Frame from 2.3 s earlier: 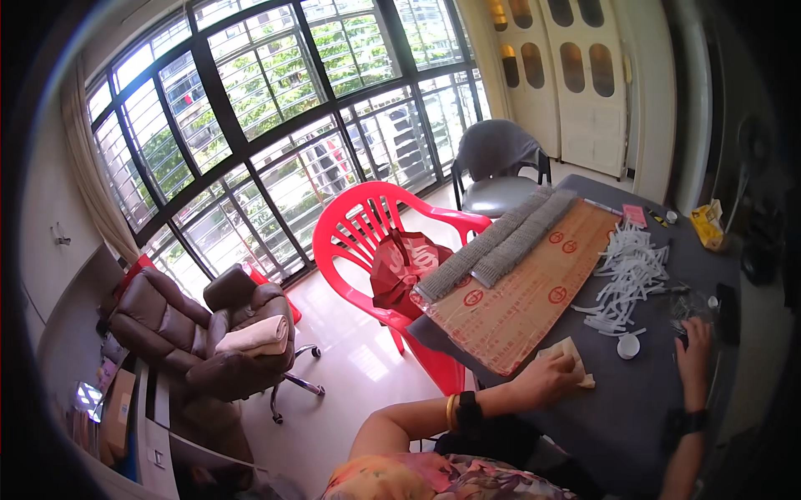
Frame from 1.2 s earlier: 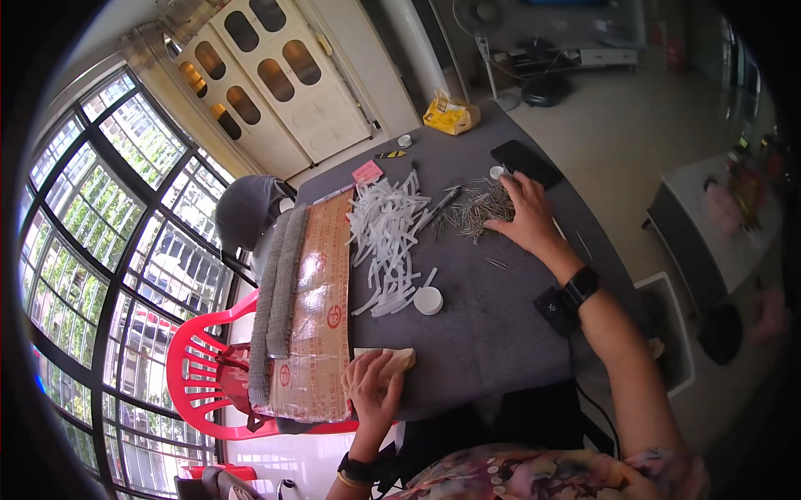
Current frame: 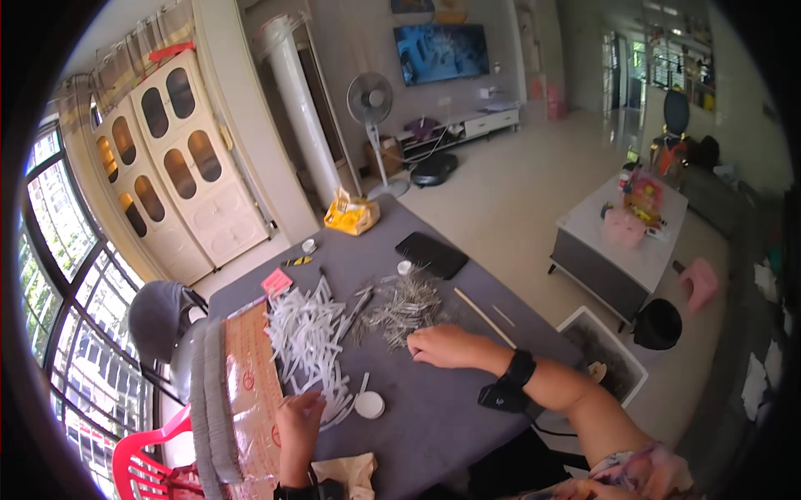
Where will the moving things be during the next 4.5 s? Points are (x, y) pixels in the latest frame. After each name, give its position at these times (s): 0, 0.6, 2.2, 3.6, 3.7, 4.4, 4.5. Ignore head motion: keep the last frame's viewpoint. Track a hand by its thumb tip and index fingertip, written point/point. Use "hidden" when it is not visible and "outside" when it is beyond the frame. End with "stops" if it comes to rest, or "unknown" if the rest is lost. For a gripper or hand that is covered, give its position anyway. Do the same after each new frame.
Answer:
left hand: (319, 401)/(316, 394) (330, 410)/(324, 404) (345, 318)/(347, 303) (347, 377)/(340, 372) (342, 373)/(337, 368) (324, 387)/(321, 382) (327, 389)/(324, 381)
right hand: (417, 356)/(419, 349) (408, 361)/(410, 359) (390, 384)/(391, 377) (385, 379)/(388, 372) (385, 380)/(388, 373) (377, 364)/(382, 359) (374, 375)/(380, 369)

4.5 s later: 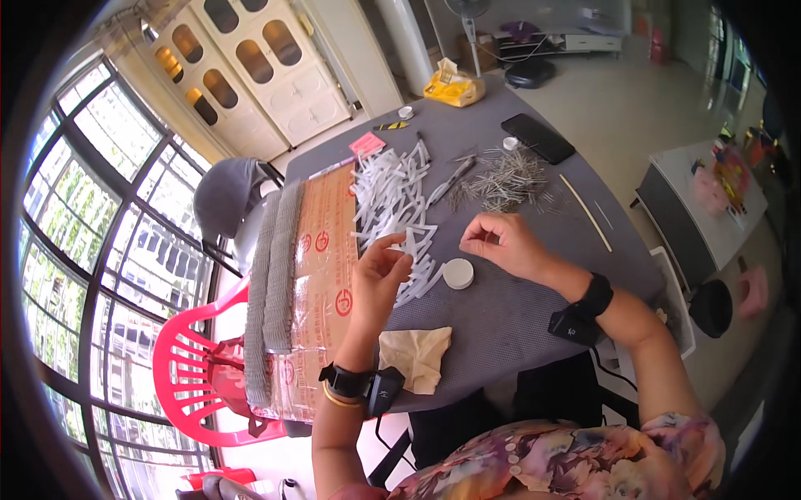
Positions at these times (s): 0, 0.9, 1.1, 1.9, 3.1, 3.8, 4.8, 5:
white plastic strip: (409, 242) (432, 271) (431, 275) (432, 275) (452, 282) (447, 288) (437, 286) (438, 288)
left hand: (409, 255)/(407, 246) (424, 270)/(420, 244) (424, 271)/(422, 249) (423, 269)/(421, 252) (441, 277)/(443, 259) (441, 280)/(438, 259) (431, 279)/(427, 261) (432, 283)/(429, 264)
right hand: (465, 245)/(472, 241) (463, 263)/(468, 255) (465, 244)/(469, 244) (462, 266)/(467, 258) (458, 252)/(464, 250) (458, 261)/(459, 255) (494, 238)/(489, 231) (490, 228)/(488, 222)

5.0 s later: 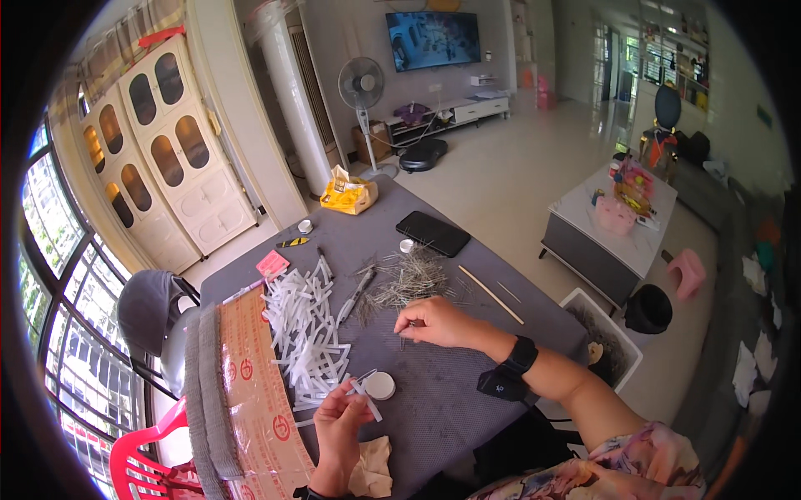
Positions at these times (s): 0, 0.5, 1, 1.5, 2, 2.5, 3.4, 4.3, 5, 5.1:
thin metal hairpin: (402, 337) (397, 338) (393, 338) (388, 338) (378, 379) (383, 361) (370, 374) (368, 371) (359, 376) (360, 375)
right hand: (403, 333)/(399, 328) (392, 332)/(394, 327) (391, 348)/(392, 342) (391, 337)/(391, 335) (383, 377)/(384, 368) (379, 367)/(384, 362) (378, 372)/(382, 370) (420, 331)/(412, 324) (395, 332)/(396, 326) (393, 347)/(394, 342)

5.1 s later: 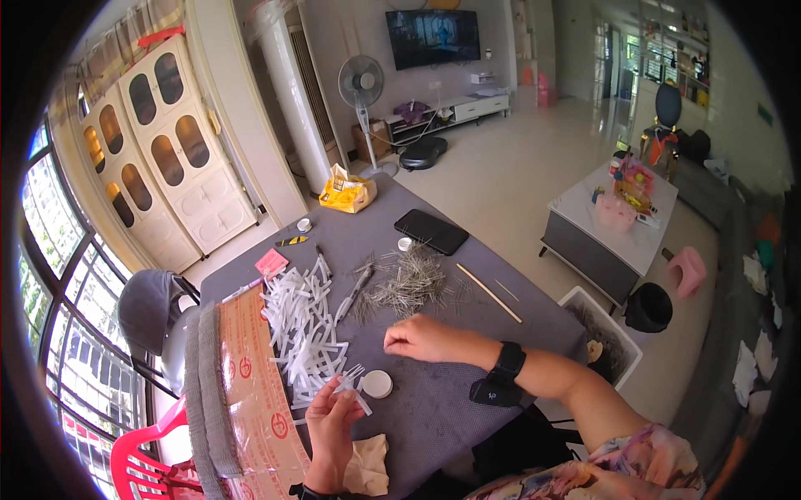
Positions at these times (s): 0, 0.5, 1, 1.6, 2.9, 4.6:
thin metal hairpin: hidden hidden (376, 377) (378, 378) (372, 381) (365, 366)
right hand: (390, 346)/(391, 341) (381, 354)/(383, 349) (379, 372)/(384, 365) (381, 373)/(385, 366) (378, 379)/(378, 375) (389, 338)/(392, 337)

